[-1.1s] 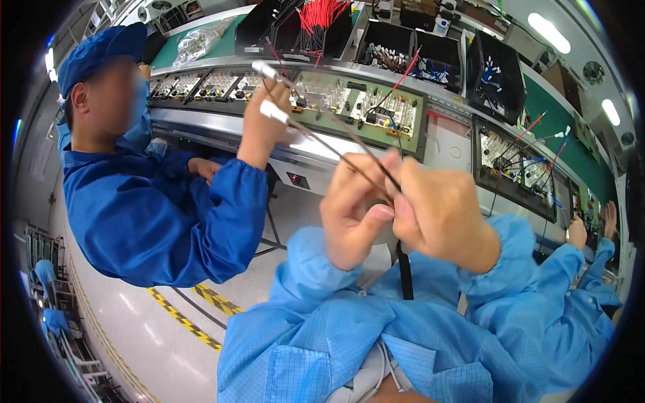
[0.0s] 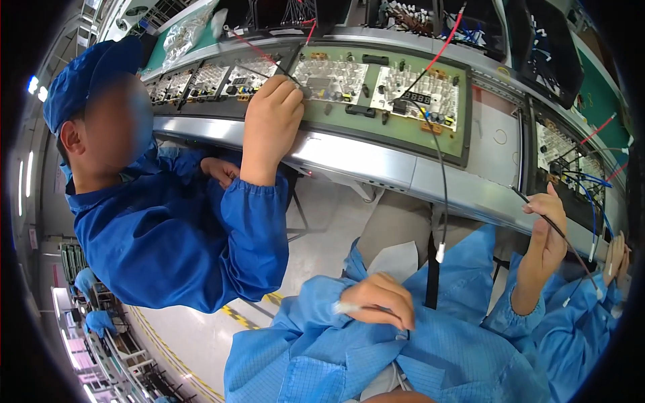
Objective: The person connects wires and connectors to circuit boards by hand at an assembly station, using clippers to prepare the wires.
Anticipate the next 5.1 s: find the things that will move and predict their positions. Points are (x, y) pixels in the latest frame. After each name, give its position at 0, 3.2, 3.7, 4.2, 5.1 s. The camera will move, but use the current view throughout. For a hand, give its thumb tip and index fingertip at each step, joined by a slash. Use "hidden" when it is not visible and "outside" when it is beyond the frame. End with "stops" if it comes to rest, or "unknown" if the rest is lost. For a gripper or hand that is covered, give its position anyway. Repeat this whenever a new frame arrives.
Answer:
brown wire with white connector: (371, 308) (279, 73) (265, 65) (259, 89) (263, 72)
brown wire with white connector: (562, 236) hidden hidden hidden (457, 80)
left hand: (399, 326)/(402, 324) (294, 79)/(293, 81) (301, 74)/(302, 76) (284, 93)/(288, 91) (297, 82)/(297, 80)

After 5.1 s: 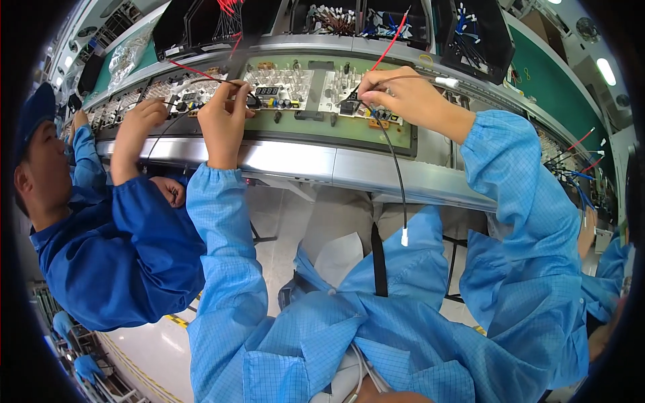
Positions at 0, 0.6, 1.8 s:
brown wire with white connector: (214, 82) (226, 80) (247, 87)
brown wire with white connector: (401, 78) (337, 82) (341, 65)
left hand: (247, 90)/(246, 87) (248, 96)/(245, 90) (247, 128)/(236, 151)
right hand: (366, 98)/(367, 96) (353, 100)/(360, 97) (395, 24)/(393, 23)

